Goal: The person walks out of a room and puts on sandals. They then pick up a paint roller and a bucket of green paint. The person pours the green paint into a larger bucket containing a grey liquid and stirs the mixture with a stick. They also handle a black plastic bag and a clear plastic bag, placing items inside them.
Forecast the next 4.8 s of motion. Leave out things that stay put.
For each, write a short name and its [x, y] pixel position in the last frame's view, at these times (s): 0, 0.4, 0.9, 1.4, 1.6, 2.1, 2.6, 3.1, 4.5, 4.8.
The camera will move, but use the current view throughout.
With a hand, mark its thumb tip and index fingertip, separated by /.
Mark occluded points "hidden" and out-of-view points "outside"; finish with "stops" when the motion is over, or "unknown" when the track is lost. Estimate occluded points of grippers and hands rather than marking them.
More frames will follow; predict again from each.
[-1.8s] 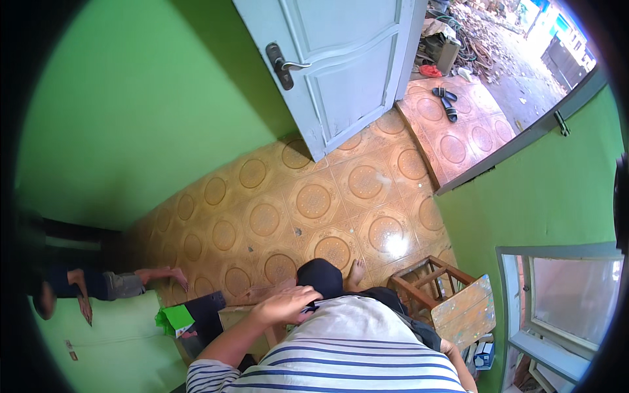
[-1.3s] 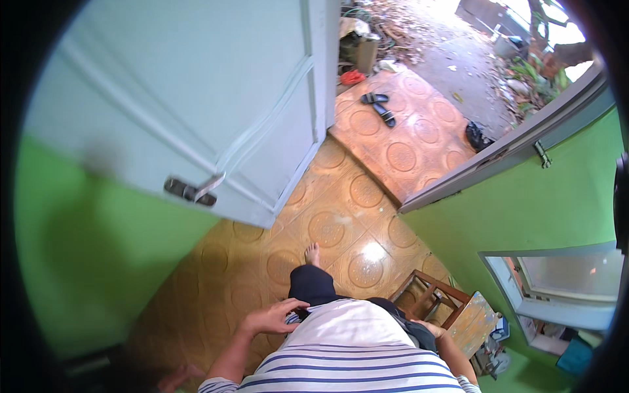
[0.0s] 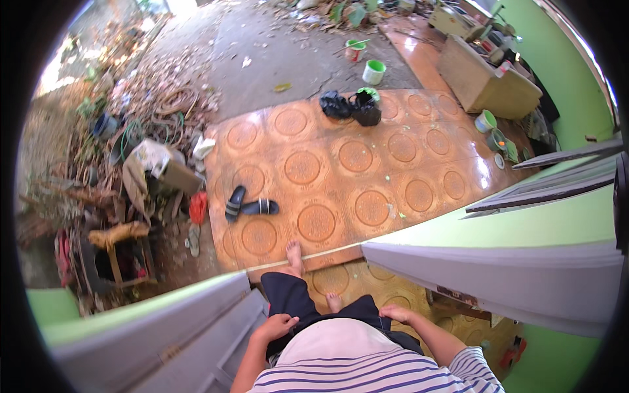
left hand: [299, 319]/[290, 325] [274, 275]/[265, 281] [275, 213]/[258, 224] [267, 203]/[252, 217] [263, 185]/[249, 197] [271, 152]/[259, 158] [266, 139]/[261, 139] [268, 150]/[267, 147] [358, 97]/[352, 98] [416, 83]/[410, 87]
right hand: [379, 313]/[379, 318] [357, 293]/[363, 299] [351, 236]/[352, 242] [352, 229]/[355, 233] [343, 225]/[346, 231] [309, 229]/[308, 237] [225, 225]/[221, 231] [201, 218]/[200, 221] [425, 147]/[419, 160] [461, 121]/[460, 138]

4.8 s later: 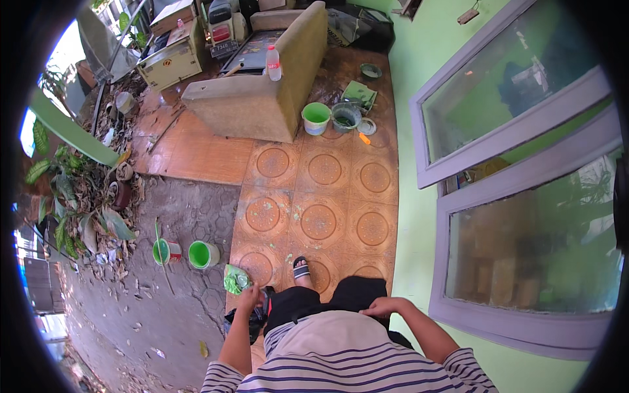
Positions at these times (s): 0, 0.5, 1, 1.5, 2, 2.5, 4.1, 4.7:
paint roller with orange handle: [365, 139] [365, 139] [365, 139] [360, 141] [367, 129] [369, 128] [296, 128] [170, 222]
left hand: [260, 284]/[264, 295] [287, 246]/[280, 250] [317, 186]/[295, 182] [322, 171]/[300, 162] [320, 163]/[300, 157] [322, 162]/[304, 159] [315, 209]/[314, 221] [322, 255]/[329, 250]
right hand: [361, 314]/[376, 319] [351, 218]/[365, 230] [367, 152]/[376, 150] [359, 149]/[365, 152] [367, 137]/[371, 142] [370, 135]/[374, 141] [303, 126]/[309, 124] [172, 222]/[177, 221]

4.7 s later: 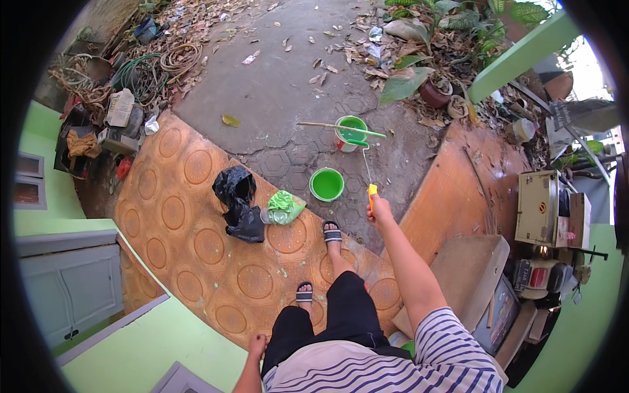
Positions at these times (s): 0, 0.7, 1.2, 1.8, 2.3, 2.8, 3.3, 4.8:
paint roller with orange handle: [372, 193] [357, 155] [348, 156] stops
grey paint-stained bucket: [388, 369] [388, 369] [388, 369] [388, 369] [388, 369] [388, 369] [390, 370] [385, 342]
left hand: [264, 332]/[266, 338] [282, 335]/[282, 341] [260, 305]/[257, 310] [281, 311]/[262, 306] [296, 351]/[279, 342] [331, 326]/[324, 323] [352, 300]/[347, 298] [370, 324]/[369, 323]
right hand: [372, 194]/[369, 201] [355, 157]/[351, 162] [357, 229]/[359, 230] [328, 361]/[327, 360] [313, 380]/[308, 381] [363, 369]/[358, 366] [378, 367]/[376, 364] [376, 354]/[383, 360]

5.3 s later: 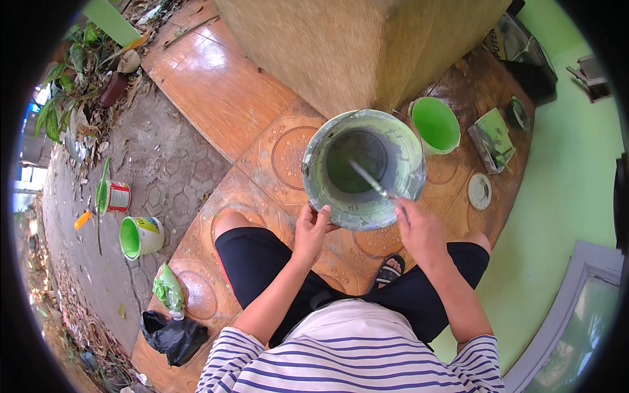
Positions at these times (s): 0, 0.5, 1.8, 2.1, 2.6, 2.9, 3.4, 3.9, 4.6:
grey paint-stained bucket: [363, 170] [343, 165] [312, 162] [304, 160] [303, 158] [285, 158] [166, 176] hidden hidden
long metal stirring blade: [374, 184] [364, 192] [352, 172] [348, 163] [331, 166] [321, 160] [301, 212] [156, 138] [120, 100]
left hand: [325, 205]/[328, 202] [311, 206]/[313, 201] [290, 209]/[287, 201] [283, 209]/[282, 205] [282, 206]/[283, 206] [273, 210]/[271, 208] [193, 281]/[196, 267] unknown
right hand: [401, 213]/[403, 201] [394, 216]/[393, 205] [368, 207]/[369, 195] [362, 203]/[363, 190] [353, 205]/[353, 192] [351, 196]/[347, 182] [316, 265]/[300, 228] unknown

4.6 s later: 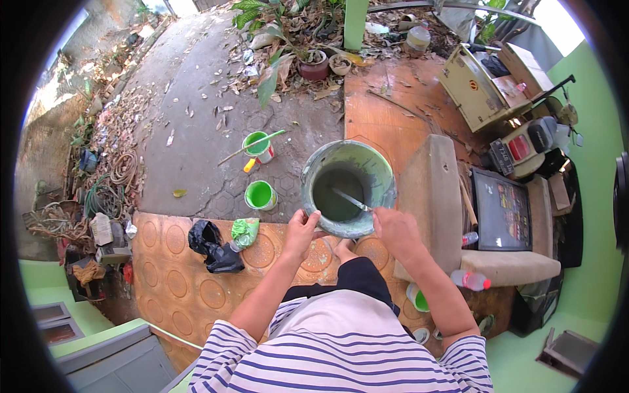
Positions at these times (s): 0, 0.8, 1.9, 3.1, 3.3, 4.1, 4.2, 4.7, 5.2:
grey paint-stained bucket: [348, 190] [381, 88] [381, 38] [351, 21] [345, 20] [337, 24] [336, 22] [334, 20] [334, 14]
long metal stirring blade: [353, 200] [393, 95] [399, 36] [344, 6] [335, 8] [313, 21] stops
left hand: [317, 211]/[319, 210] [365, 100]/[363, 105] [367, 40]/[367, 46] [340, 33]/[343, 37] [342, 42]/[345, 47] [371, 64]/[374, 67] [371, 63]/[373, 66] [347, 38]/[346, 41] [338, 22]/[333, 23]
right hand: [380, 216]/[385, 218] [415, 102]/[415, 104] [420, 46]/[419, 44] [358, 14]/[361, 15] [349, 15]/[352, 16] [331, 22]/[333, 21] stops

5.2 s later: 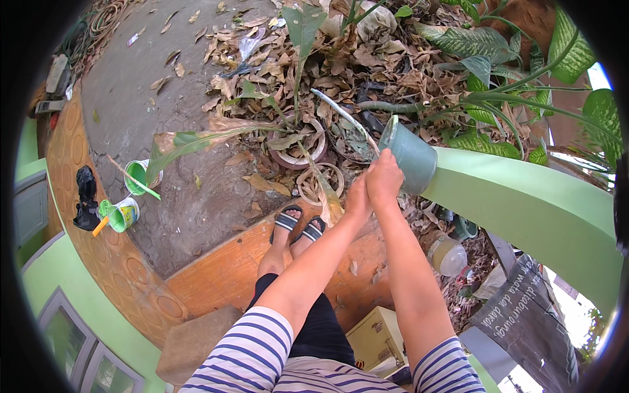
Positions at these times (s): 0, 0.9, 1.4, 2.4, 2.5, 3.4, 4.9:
grey paint-stained bucket: [407, 157] [335, 142] [362, 139] [185, 293] [174, 300] [138, 266] [137, 243]
long metal stirring blade: [349, 118] [371, 159] [413, 187] [250, 246] [219, 251] [119, 238] [148, 234]
left hand: [379, 182]/[377, 167] [324, 165]/[322, 164] [330, 168]/[326, 160] [178, 325]/[175, 324] [173, 329]/[165, 328] [155, 333]/[156, 335] [135, 259]/[138, 262]
right hand: [377, 161]/[384, 160] [389, 205]/[394, 215] [401, 230]/[401, 234] [247, 297]/[263, 300] [231, 302]/[245, 304] [154, 276]/[157, 276] [149, 260]/[153, 262]

